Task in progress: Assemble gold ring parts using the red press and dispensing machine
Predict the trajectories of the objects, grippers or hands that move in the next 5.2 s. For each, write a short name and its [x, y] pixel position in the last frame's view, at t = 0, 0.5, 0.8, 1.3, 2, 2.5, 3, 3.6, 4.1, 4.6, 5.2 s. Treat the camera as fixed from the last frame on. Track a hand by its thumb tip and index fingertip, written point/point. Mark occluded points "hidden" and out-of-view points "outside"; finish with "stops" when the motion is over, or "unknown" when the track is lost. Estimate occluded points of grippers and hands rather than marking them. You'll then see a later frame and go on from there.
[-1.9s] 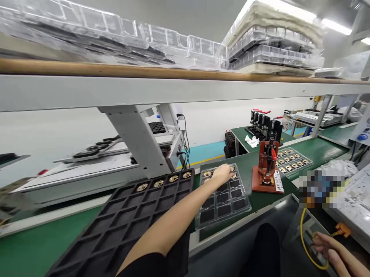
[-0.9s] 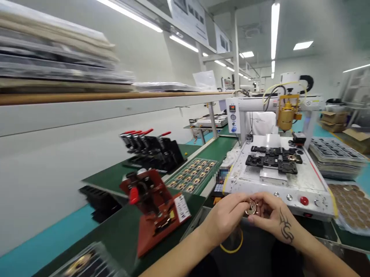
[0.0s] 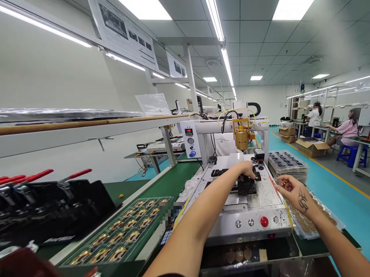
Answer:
gold ring part: [279, 182] [264, 177] [257, 174] [247, 170] stops
gold ring part: [230, 170] [224, 167] [204, 188] [207, 237] outside outside outside [245, 258] [229, 274] outside outside
round brown disc: hidden hidden hidden hidden hidden hidden hidden hidden [254, 270] outside outside
clear plastic strip of brown discs: [238, 255] [238, 255] [238, 255] [238, 255] [229, 261] [237, 257] [233, 260] [231, 256] stops
left hand: [257, 176]/[252, 174] [232, 173]/[231, 168] [210, 197]/[214, 188] [210, 248]/[214, 232] outside outside/[248, 276] outside [248, 266]/[249, 259] outside/[233, 266] outside/[227, 274] outside
right hand: [276, 185]/[277, 181] [250, 178]/[252, 178] [250, 177]/[251, 177] [275, 200]/[279, 200] [253, 264]/[247, 260] outside [262, 265]/[256, 264] [269, 255]/[270, 259] [253, 264]/[257, 268] outside outside

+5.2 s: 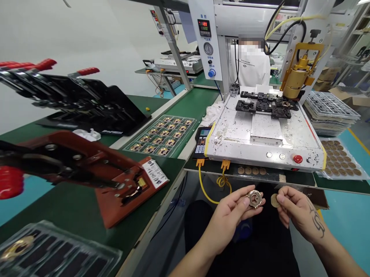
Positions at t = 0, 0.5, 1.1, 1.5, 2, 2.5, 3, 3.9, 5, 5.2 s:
gold ring part: [255, 199] [255, 200] [259, 203] [260, 203] [255, 200] [249, 190] [241, 186] [199, 157] [195, 170] [221, 168]
round brown disc: [275, 200] [274, 202] [258, 205] [259, 207] [253, 203] [247, 199] [231, 204] [161, 180] [156, 191] [190, 184]
red-handled press lever: [10, 182] [10, 182] [10, 182] [10, 182] [10, 182] [10, 182] [10, 182] outside outside outside
left hand: [251, 198]/[256, 187] [252, 197]/[257, 188] [254, 204]/[259, 191] [257, 206]/[261, 191] [255, 208]/[256, 186] [249, 204]/[248, 202] [233, 208]/[233, 208] outside [122, 237]/[128, 234] [140, 250]/[149, 248]
right hand: [276, 195]/[280, 204] [275, 196]/[279, 207] [261, 200]/[266, 209] [261, 200]/[266, 209] [258, 205]/[254, 204] [248, 199]/[250, 199] [237, 212]/[225, 200] [162, 189]/[160, 179] [155, 195]/[155, 188] [187, 192]/[187, 182]

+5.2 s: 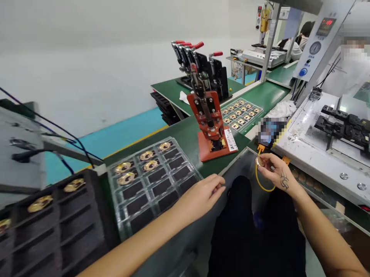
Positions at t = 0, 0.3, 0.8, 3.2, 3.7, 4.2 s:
gold ring part: [260, 162] [261, 158] [220, 144] [217, 147] stops
blue plastic stool: [259, 223] [259, 223] [259, 223] [243, 234] [243, 226] [258, 220]
left hand: [223, 186]/[225, 189] [226, 203]/[227, 205] [233, 223]/[228, 198] [250, 249]/[249, 248] [250, 246]/[252, 238] [263, 246]/[261, 233]
right hand: [258, 167]/[257, 159] [258, 164]/[258, 157] [220, 149]/[218, 143] unknown

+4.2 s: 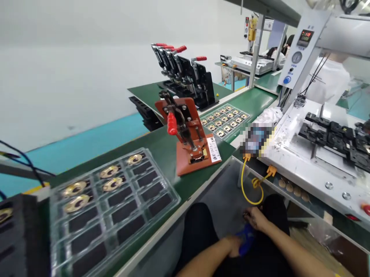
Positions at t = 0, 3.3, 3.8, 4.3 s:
gold ring part: hidden [110, 186] [195, 176] outside
left hand: [251, 268]/[251, 252] [112, 186]/[105, 183] [190, 179]/[192, 180] [335, 223]/[339, 228]

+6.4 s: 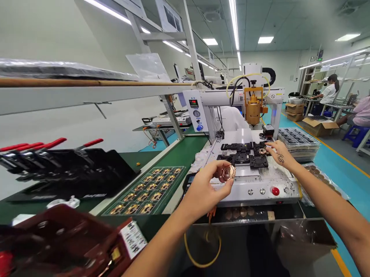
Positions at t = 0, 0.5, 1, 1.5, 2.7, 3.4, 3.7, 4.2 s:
gold ring part: [228, 172] [246, 227] [245, 236] [245, 233] [230, 238] [218, 249] [220, 251] [223, 252]
gold ring part: [263, 151] [256, 146] stops
round brown disc: hidden hidden hidden hidden [252, 235] [242, 245] [231, 253] [231, 254]
clear plastic strip of brown discs: [240, 213] [240, 213] [237, 218] [243, 218] [236, 220] stops
left hand: [228, 181]/[229, 170] [248, 236]/[251, 225] [248, 246]/[253, 230] [248, 244]/[251, 231] [233, 240]/[236, 228] [220, 250]/[229, 236] [222, 253]/[231, 235] [224, 256]/[232, 236]
right hand: [267, 149]/[266, 150] [277, 207]/[278, 207] [253, 222]/[250, 221] [265, 246]/[259, 248] [252, 230]/[256, 237] [242, 237]/[250, 250] [234, 244]/[240, 254] [235, 247]/[241, 256]

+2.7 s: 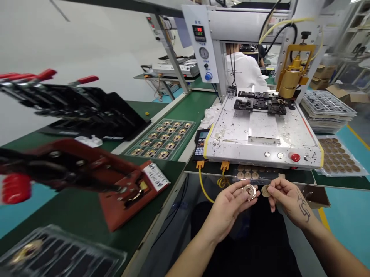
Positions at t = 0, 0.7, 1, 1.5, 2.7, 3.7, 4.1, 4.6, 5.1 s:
gold ring part: [250, 192] [239, 199] [241, 201] [243, 202] [208, 220] [113, 209] [110, 200] [88, 218] [39, 263]
gold ring part: [134, 198] [134, 198] [134, 198] [134, 198] [134, 198] [134, 198] [131, 197] outside hidden
round brown disc: [266, 191] [256, 197] [246, 202] [247, 203] [219, 211] [155, 186] [140, 185] hidden hidden
left hand: [250, 192]/[250, 182] [237, 199]/[244, 188] [240, 201]/[246, 188] [242, 204]/[247, 189] [217, 211]/[219, 214] outside [133, 203]/[134, 197] outside unknown
right hand: [268, 187]/[269, 192] [258, 191]/[263, 201] [250, 196]/[255, 203] [250, 197]/[254, 205] [224, 219]/[210, 207] [155, 194]/[152, 184] [142, 191]/[140, 188] [128, 206]/[120, 201] unknown

